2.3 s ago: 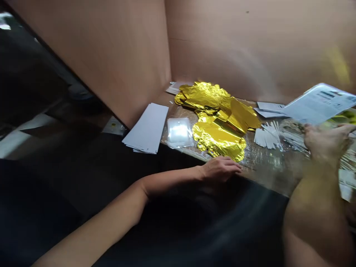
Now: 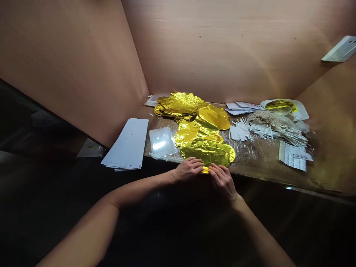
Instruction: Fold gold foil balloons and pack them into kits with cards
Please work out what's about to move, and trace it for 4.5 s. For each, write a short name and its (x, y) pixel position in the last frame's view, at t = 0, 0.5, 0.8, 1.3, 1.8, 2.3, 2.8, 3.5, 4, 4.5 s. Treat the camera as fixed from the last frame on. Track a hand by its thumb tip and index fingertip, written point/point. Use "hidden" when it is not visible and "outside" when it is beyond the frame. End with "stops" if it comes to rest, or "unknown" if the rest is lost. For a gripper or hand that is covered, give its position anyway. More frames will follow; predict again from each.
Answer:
gold foil balloon: (207, 154) (207, 156) (207, 159) (198, 171) (187, 177) (184, 183) (188, 175) (167, 176) (165, 162) hidden
white printed folding card: hidden hidden hidden hidden hidden hidden (120, 143) (124, 133) (155, 140) (176, 183)
left hand: (200, 170)/(203, 171) (203, 169)/(210, 164) (204, 155)/(206, 154) (197, 167)/(198, 164) (187, 172)/(189, 160) (184, 178)/(184, 179) unknown
right hand: (212, 174)/(207, 172) (214, 160)/(216, 163) (212, 159)/(215, 164) (199, 170)/(199, 165) (193, 168)/(191, 161) (192, 176)/(190, 176) (193, 173)/(193, 173) (172, 174)/(173, 174) (168, 159)/(171, 163) (182, 176)/(181, 173)

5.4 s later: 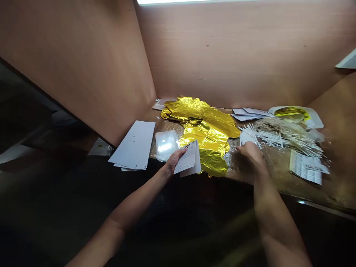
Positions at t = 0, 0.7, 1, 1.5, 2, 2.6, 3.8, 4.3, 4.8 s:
white printed folding card: (189, 159) (192, 171) (199, 174) (188, 193) (189, 188) (198, 177) (234, 162) (236, 158) (234, 164)
clear plastic bag: hidden (166, 146) (166, 146) (163, 145) (173, 164) (194, 174) (238, 166) (237, 160) (234, 164)
left hand: (189, 150)/(191, 150) (191, 159)/(187, 157) (166, 152)/(159, 141) (167, 140)/(163, 146) (178, 157)/(179, 161) (193, 161)/(187, 156) (234, 176)/(231, 172) unknown
right hand: (234, 148)/(237, 151) (197, 169)/(195, 168) (203, 175)/(201, 170) (193, 186)/(188, 181) (193, 182)/(190, 180) (204, 188)/(205, 183) (240, 181)/(238, 187) (233, 176)/(227, 175) (264, 198)/(265, 193)

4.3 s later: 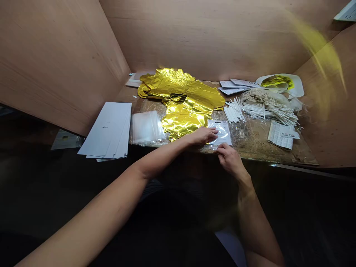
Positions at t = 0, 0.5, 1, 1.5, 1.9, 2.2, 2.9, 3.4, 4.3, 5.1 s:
white printed folding card: (220, 133) (218, 139) (216, 145) (247, 118) (285, 85) stops
clear plastic bag: (220, 136) (217, 140) (215, 145) hidden hidden hidden hidden hidden hidden hidden
gold foil balloon: (185, 121) (185, 121) (185, 121) (188, 131) (188, 128) (190, 120) (193, 123) (196, 140) (204, 142) (181, 164)
right hand: (216, 151)/(211, 151) (243, 167)/(244, 163) (221, 153)/(225, 157) unknown

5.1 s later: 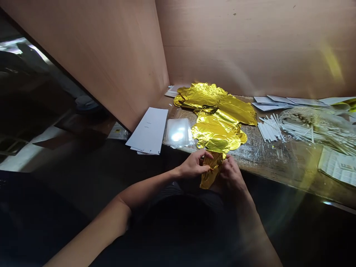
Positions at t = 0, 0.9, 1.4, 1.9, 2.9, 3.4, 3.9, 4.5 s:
gold foil balloon: (211, 170) hidden hidden (174, 145) hidden hidden hidden hidden
white printed folding card: (149, 130) (149, 130) (149, 127) (161, 121) (215, 182) (213, 149) (210, 141) (213, 144)

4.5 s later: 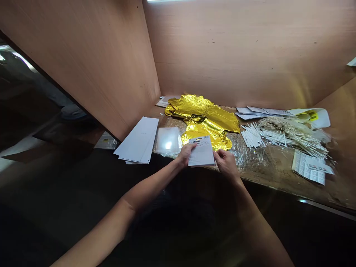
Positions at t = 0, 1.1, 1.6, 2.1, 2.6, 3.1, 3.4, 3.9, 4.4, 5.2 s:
white printed folding card: (201, 151) (201, 170) (204, 156) (200, 199) (206, 184) (206, 179) (214, 177) (218, 180) (225, 173) (227, 179)
clear plastic bag: (169, 140) (172, 140) (182, 152) (195, 169) (204, 180) (205, 178) (214, 177) (219, 180) (229, 173) (232, 179)
left hand: (198, 143)/(199, 143) (175, 142)/(169, 141) (195, 158)/(194, 155) (201, 156)/(199, 161) (204, 173)/(203, 168) (206, 163)/(206, 162) (214, 162)/(215, 161) (220, 167)/(214, 162) (232, 170)/(229, 166) (232, 165)/(225, 158)
right hand: (211, 150)/(216, 159) (205, 170)/(202, 168) (208, 154)/(205, 152) (205, 188)/(201, 189) (210, 179)/(208, 181) (211, 188)/(211, 191) (220, 187)/(220, 194) (224, 189)/(223, 193) (230, 184)/(229, 190) (236, 187)/(232, 202)

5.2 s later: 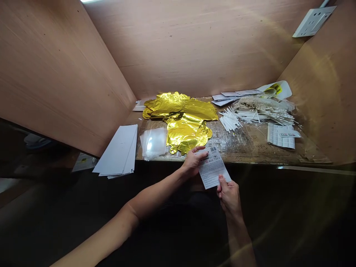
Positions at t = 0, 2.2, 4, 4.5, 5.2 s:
white printed folding card: (212, 167) (214, 148) hidden hidden hidden
clear plastic bag: (212, 167) (215, 150) hidden hidden hidden
gold foil balloon: (188, 134) (188, 134) (187, 137) (183, 134) (181, 132)
left hand: (210, 153)/(206, 149) (205, 158)/(209, 162) unknown
right hand: (219, 173)/(219, 188) (231, 181)/(233, 182) (208, 139)/(210, 142) (191, 139)/(196, 141) (191, 121)/(198, 124)

